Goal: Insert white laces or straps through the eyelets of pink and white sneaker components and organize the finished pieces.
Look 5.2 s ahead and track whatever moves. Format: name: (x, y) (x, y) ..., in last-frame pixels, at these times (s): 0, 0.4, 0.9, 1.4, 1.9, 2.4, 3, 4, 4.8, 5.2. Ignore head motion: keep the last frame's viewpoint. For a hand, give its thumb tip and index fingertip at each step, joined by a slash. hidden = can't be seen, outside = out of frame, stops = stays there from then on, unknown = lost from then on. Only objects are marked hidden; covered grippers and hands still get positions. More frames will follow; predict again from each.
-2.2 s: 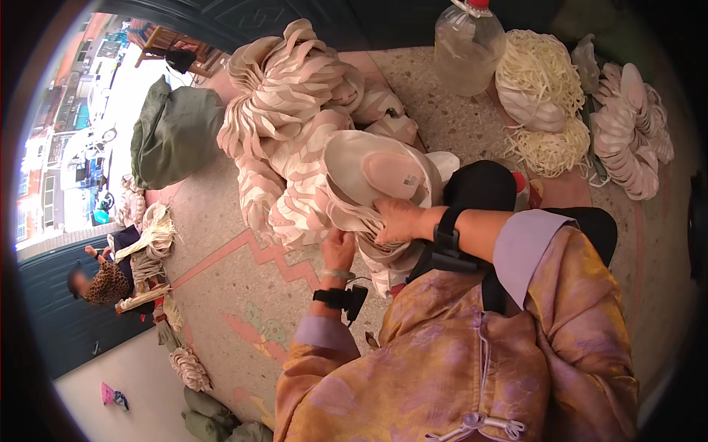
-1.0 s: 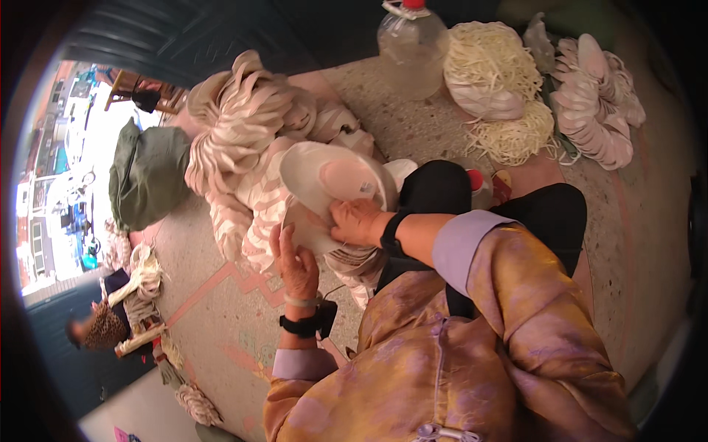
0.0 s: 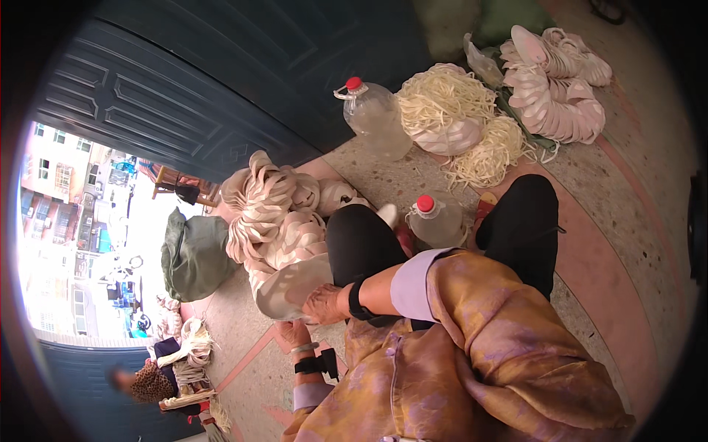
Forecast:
pink and white sneaker upper: (299, 285) (301, 278) (309, 263) (311, 251) (311, 247) (313, 247) (318, 239) (315, 242) (312, 263) (309, 223)
strung stack of nested sneaker uppers: hidden hidden hidden (308, 288) (306, 286) (306, 284) (299, 274) (300, 282) (291, 298) (311, 276)
left hand: (297, 313)/(293, 307) (299, 312)/(292, 301) (300, 307)/(299, 298) (300, 304)/(300, 295) (302, 300)/(298, 288) (298, 294)/(290, 281) (329, 272)/(324, 270) (337, 281)/(329, 278) (327, 295)/(322, 291) (314, 280)/(314, 281)
right hand: (314, 319)/(315, 307) (319, 304)/(321, 300) (318, 293)/(322, 292) (320, 277)/(327, 280) (319, 276)/(327, 279) (326, 279)/(330, 280) (326, 266)/(330, 271) (324, 269)/(331, 274) (325, 293)/(318, 284) (318, 234)/(323, 238)

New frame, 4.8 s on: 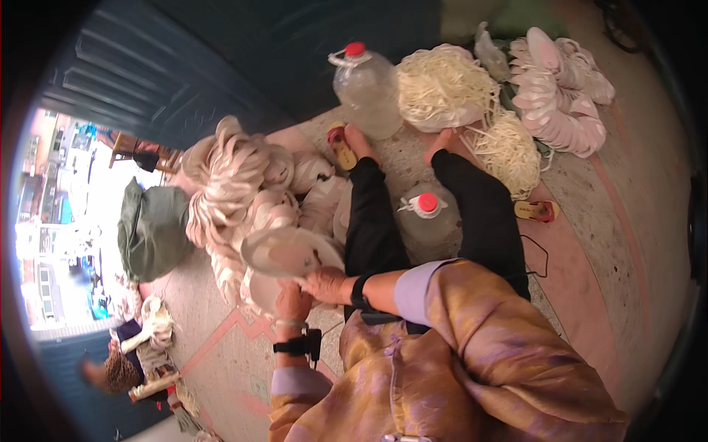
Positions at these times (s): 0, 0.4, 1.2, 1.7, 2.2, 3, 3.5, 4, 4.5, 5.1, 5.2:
pink and white sneaker upper: (290, 252) (292, 208) (310, 264) (322, 213) (320, 203) (360, 199) (326, 178) (297, 208) (267, 224) (248, 245) (249, 248)
strung stack of nested sneaker uppers: (265, 292) (291, 271) (317, 305) (317, 305) (278, 257) (244, 310) stops
clear plastic jug with red cap: (429, 219) (429, 219) (429, 219) (429, 219) (429, 219) (429, 219) (425, 218) (428, 217) (413, 214) (418, 219) (418, 219)
left hand: (306, 287)/(300, 283) (294, 274)/(294, 275) (266, 236)/(265, 245) (276, 255)/(273, 244) (322, 265)/(319, 245) (366, 259)/(359, 240) (323, 252)/(319, 237) (314, 261)/(308, 253) (296, 278)/(289, 274) (300, 293)/(290, 288) (303, 294)/(293, 290)
right hand: (305, 289)/(297, 277) (303, 224)/(307, 227) (325, 266)/(335, 267) (351, 228)/(346, 233) (325, 252)/(332, 246) (372, 205)/(364, 205) (422, 200)/(426, 188) (422, 212)/(430, 200) (399, 200)/(406, 191) (419, 205)/(420, 189) (417, 206)/(420, 189)

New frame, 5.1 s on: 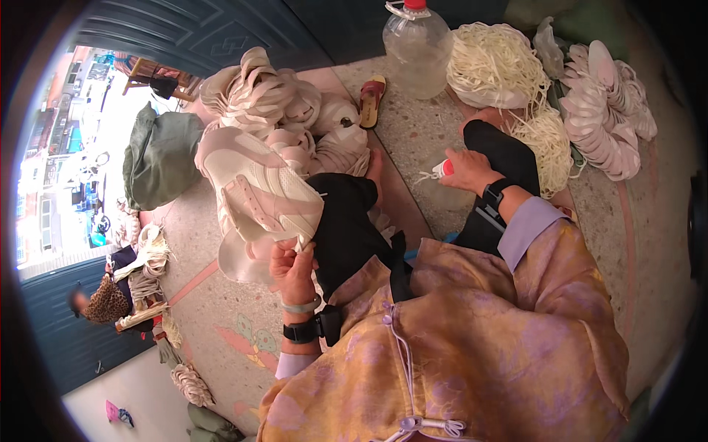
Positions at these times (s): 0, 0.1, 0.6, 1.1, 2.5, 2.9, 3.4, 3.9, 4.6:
pink and white sneaker upper: (261, 186) (261, 189) (260, 204) (262, 199) (258, 236) (252, 164) (255, 150) (291, 170) (281, 180)
clear plastic jug with red cap: (442, 190) (442, 190) (437, 178) (381, 169) (383, 163) stops
left hand: (309, 246)/(300, 239) (312, 248)/(302, 242) (316, 255)/(305, 251) (320, 255)/(308, 249) (337, 266)/(321, 253) (315, 217)/(304, 196) (302, 209)/(288, 205) (300, 242)/(292, 241) (288, 246)/(281, 247)
right hand: (449, 177)/(453, 161) (446, 177)/(454, 161) (435, 168)/(446, 158) (376, 170)/(387, 153) (406, 225)/(407, 226) (416, 221)/(418, 224) (415, 213)/(413, 207) (417, 205)/(419, 192) (418, 198)/(420, 192)

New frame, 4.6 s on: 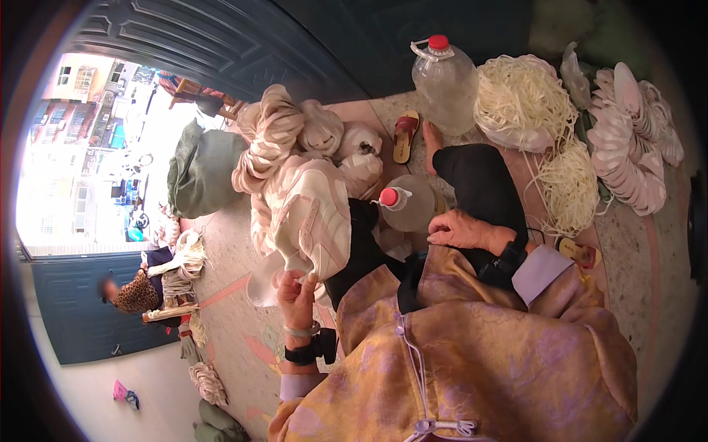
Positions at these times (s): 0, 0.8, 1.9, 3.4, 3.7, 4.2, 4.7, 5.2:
pink and white sneaker upper: (310, 219) (374, 192) (279, 194) (385, 194) (377, 202) (397, 178) (414, 189) (440, 183)
strung stack of nested sneaker uppers: (268, 283) (268, 283) (284, 269) (289, 236) (289, 236) (289, 236) (297, 231) (326, 225)
left hand: (312, 276)/(306, 277) (359, 236)/(356, 232) (259, 264)/(264, 278) (363, 202)/(353, 200) (334, 166)/(325, 151) (312, 163)/(322, 171) (257, 238)/(256, 238) (311, 244)/(321, 247)
right hand: (431, 242)/(435, 236) (405, 218)/(402, 217) (283, 208)/(281, 204) (418, 208)/(400, 195) (403, 210)/(392, 208) (434, 194)/(422, 191) (447, 187)/(437, 182) (469, 167)/(468, 179)

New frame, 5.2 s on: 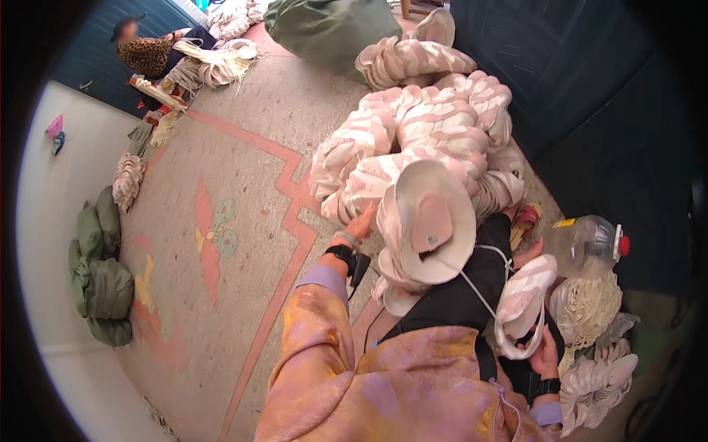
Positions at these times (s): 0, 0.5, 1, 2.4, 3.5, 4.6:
pink and white sneaker upper: (523, 306) (516, 314) (506, 315) (523, 293) (458, 275) (456, 276)
strung stack of nested sneaker uppers: (426, 227) (426, 227) (426, 227) (425, 190) (350, 252) (378, 263)
tied bundle of pink and white uppers: (420, 144) (425, 146) (397, 99) (440, 129) stops
left hand: (380, 207)/(376, 212) (383, 197)/(390, 203) (359, 122)/(363, 141) (466, 301)/(464, 285) (435, 279)/(437, 278) (436, 292)/(437, 291)
right hand: (549, 328)/(537, 328) (539, 333)/(528, 330) (529, 330)/(516, 325) (533, 328)/(534, 307) (515, 314)/(510, 309) (511, 329)/(520, 329)

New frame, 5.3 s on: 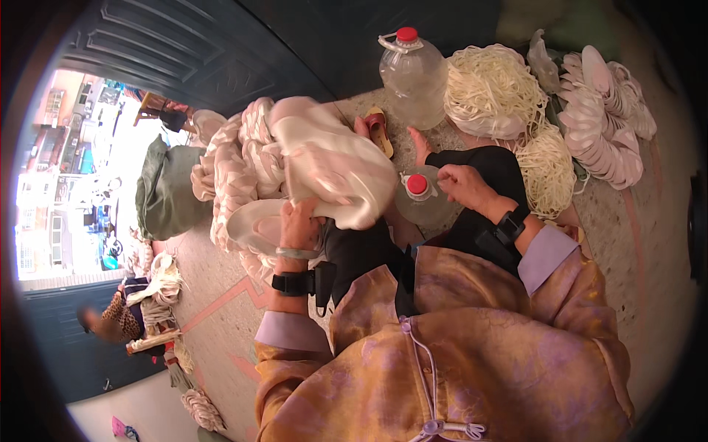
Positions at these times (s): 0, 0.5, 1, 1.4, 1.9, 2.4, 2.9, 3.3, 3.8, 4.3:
pink and white sneaker upper: (332, 164) (323, 166) (403, 198) (418, 192) (411, 180) (420, 185) (417, 181) (415, 184) (409, 180) (414, 176)
strung stack of nested sneaker uppers: (263, 232) (258, 234) (287, 213) stops
left hand: (318, 212)/(317, 203) (302, 202)/(311, 209) (370, 230)/(370, 225) (399, 211)/(392, 211) (396, 200)/(379, 174) (405, 203)/(397, 190) (406, 209)/(395, 197) (410, 205)/(390, 197) (412, 212)/(393, 191) (415, 208)/(398, 190)
right hand: (441, 184)/(440, 180) (447, 190)/(446, 191) (448, 185)/(445, 187) (441, 199)/(450, 181) (438, 199)/(447, 196) (444, 193)/(451, 193) (439, 201)/(446, 198) (438, 199)/(444, 197) (431, 188)/(438, 187) (441, 203)/(442, 188)

